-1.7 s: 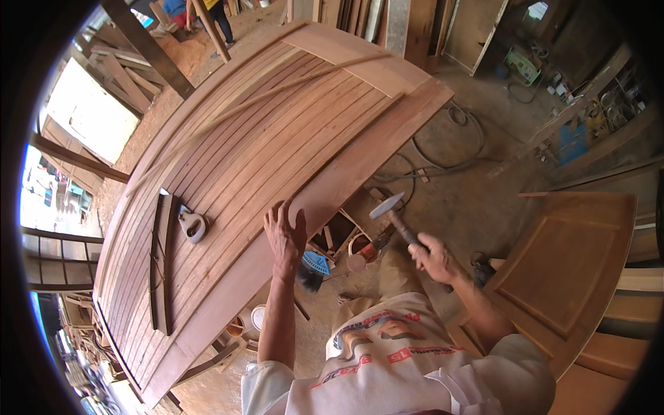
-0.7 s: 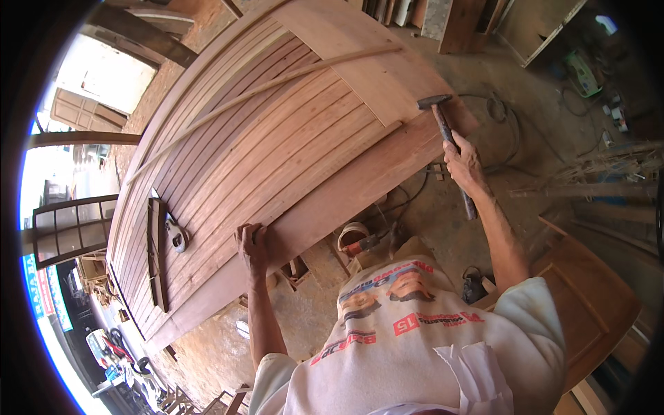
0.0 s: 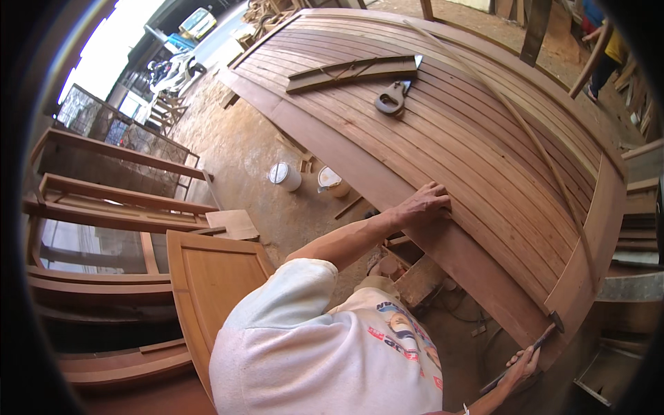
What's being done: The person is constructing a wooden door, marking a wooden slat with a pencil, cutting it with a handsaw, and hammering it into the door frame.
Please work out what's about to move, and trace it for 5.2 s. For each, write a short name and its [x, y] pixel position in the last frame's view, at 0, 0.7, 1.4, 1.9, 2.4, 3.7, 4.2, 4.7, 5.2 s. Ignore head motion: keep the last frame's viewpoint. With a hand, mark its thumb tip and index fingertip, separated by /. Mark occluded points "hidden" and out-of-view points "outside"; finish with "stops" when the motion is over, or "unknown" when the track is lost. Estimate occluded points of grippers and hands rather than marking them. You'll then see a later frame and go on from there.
hammer: [529, 353] [536, 352] [529, 354] [430, 262] [322, 180] [241, 74] stops
thin wooden slat: [394, 172] [410, 173] [417, 185] [397, 126] [397, 126] [397, 126] [285, 95] [285, 105] [284, 109]
left hand: [448, 217]/[448, 209] [450, 214]/[453, 208] [445, 210]/[445, 203] [386, 232]/[390, 220] [284, 243]/[286, 243] [244, 91]/[240, 82] [244, 84]/[248, 76] [238, 83]/[245, 76] [238, 85]/[245, 77]
right hand: [533, 347]/[538, 343] [538, 347]/[538, 343] [526, 353]/[529, 347] [423, 282]/[433, 275] [319, 189]/[323, 185] [238, 81]/[243, 75] stops

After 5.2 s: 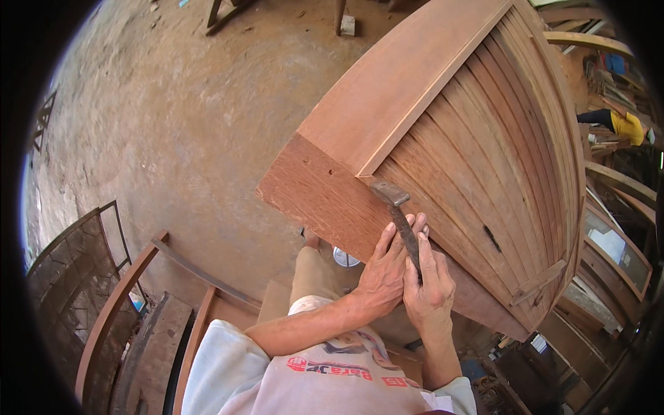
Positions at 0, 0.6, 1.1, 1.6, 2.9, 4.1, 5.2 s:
hammer: [403, 226] [411, 257] [419, 293] [479, 307] [526, 264] [529, 273] [529, 273]
black pen: [493, 239] [493, 239] [493, 239] [493, 239] [493, 239] [411, 372] [438, 364]
thin wooden slat: [449, 256] [438, 261] [466, 267] [508, 325] stops
left hand: [418, 270]/[424, 229] [410, 274]/[415, 232] [396, 256]/[413, 217] [357, 300]/[348, 286] [308, 354]/[296, 347] [364, 296]/[355, 292] [505, 345]/[507, 341]
right hand: [412, 263]/[423, 235] [418, 278]/[436, 256] [424, 317]/[438, 309] [464, 299]/[476, 293] [510, 235]/[514, 227] [402, 358]/[402, 359] [434, 358]/[433, 358]

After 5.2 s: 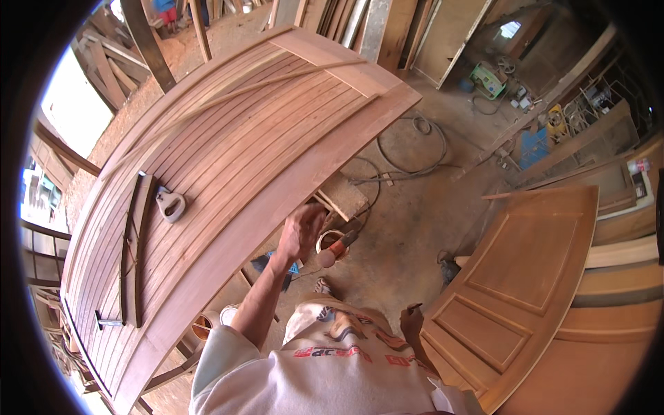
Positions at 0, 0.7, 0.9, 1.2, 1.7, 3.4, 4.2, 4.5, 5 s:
black pen: [414, 307] [441, 163] [436, 147] [445, 136] [434, 86] [387, 103] [387, 102] [387, 102] [388, 88]
thin wooden slat: [230, 217] [283, 160] [271, 183] [244, 208] [256, 199] [294, 152] [300, 144] stops
left hand: [322, 216]/[321, 205] [353, 116]/[342, 106] [347, 118]/[338, 113] [354, 112]/[347, 112] stops
right hand: [405, 308]/[407, 307] [429, 165]/[428, 165] [432, 152]/[429, 152] [435, 137]/[433, 138] [424, 88]/[421, 89] [374, 106]/[373, 100] [373, 104]/[372, 99] [374, 103]/[373, 99] [374, 92]/[370, 89]

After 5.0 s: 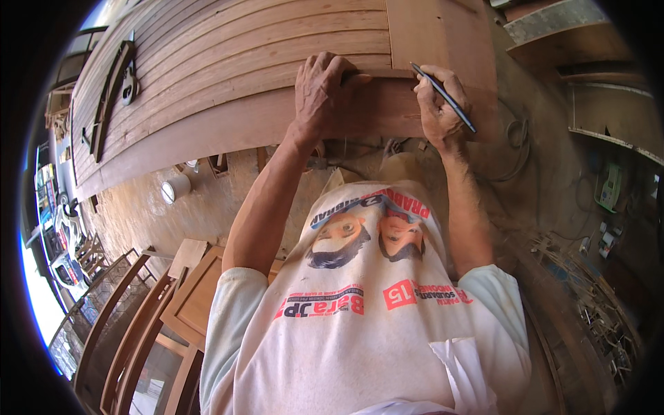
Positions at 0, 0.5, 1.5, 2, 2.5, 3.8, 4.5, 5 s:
black pen: [444, 96] [406, 46] [400, 50] [397, 53] [396, 51] [416, 115] stops
left hand: [365, 79]/[352, 71] [344, 94]/[332, 83] [336, 103]/[322, 88] unknown
right hand: [422, 80]/[422, 70] [382, 57]/[386, 69] [374, 70]/[375, 74] [372, 71]/[374, 75] [370, 69]/[372, 74] [398, 96]/[401, 86] stops

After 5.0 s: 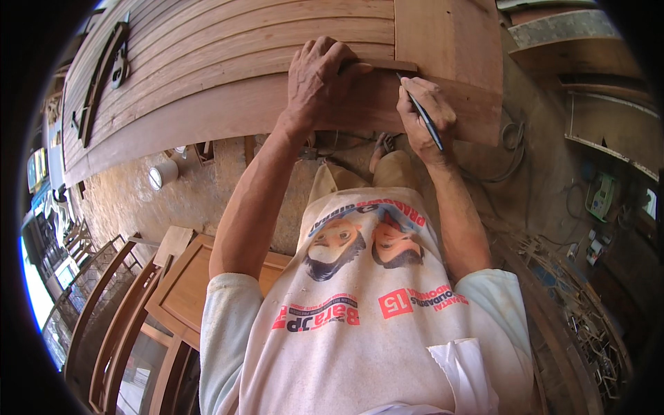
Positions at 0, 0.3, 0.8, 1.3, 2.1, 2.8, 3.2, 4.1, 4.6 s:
black pen: [421, 112] [422, 112] [421, 111] [415, 67] [462, 138] [461, 170] [447, 110] [241, 72] [174, 79]
thin wooden slat: [202, 90] [202, 90] [202, 89] [199, 90] [182, 120] [190, 122] [200, 116] [118, 146] [118, 146]
left hand: [365, 67]/[349, 57] [365, 67]/[349, 57] [365, 68]/[349, 58] [366, 69]/[350, 61] [264, 129]/[239, 111] [282, 155]/[264, 140] [282, 111]/[268, 93] unknown
right hand: [404, 89]/[406, 79] [404, 89]/[407, 78] [404, 88]/[407, 78] [422, 76]/[423, 57] [442, 133]/[445, 121] [443, 174]/[450, 160] [438, 117]/[452, 99] [178, 87]/[176, 79] [178, 84]/[177, 67]

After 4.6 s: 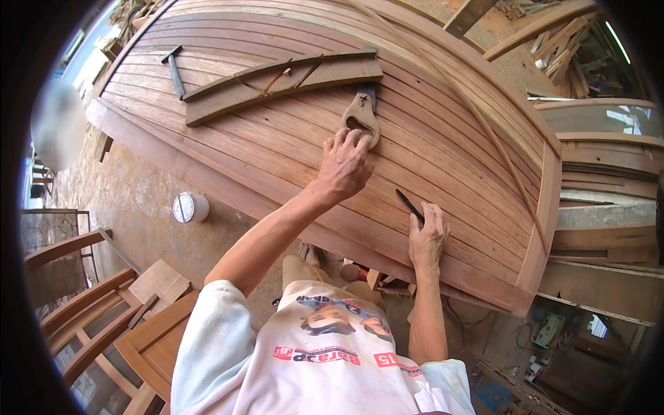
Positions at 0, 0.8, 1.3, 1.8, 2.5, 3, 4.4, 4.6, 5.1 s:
black pen: [411, 207] [413, 209] [416, 206] [420, 195] [422, 195] stops
left hand: [374, 165]/[371, 139] [376, 159]/[378, 150] [381, 157]/[382, 150] [382, 156]/[384, 150] [384, 155]/[385, 149] [386, 156]/[384, 151] [387, 162]/[385, 153] [385, 163]/[382, 154] [393, 160]/[386, 147]
right hand: [414, 217]/[425, 204] [435, 238]/[446, 229] [428, 221]/[432, 217] [429, 206]/[434, 203] [424, 202]/[432, 201] stops

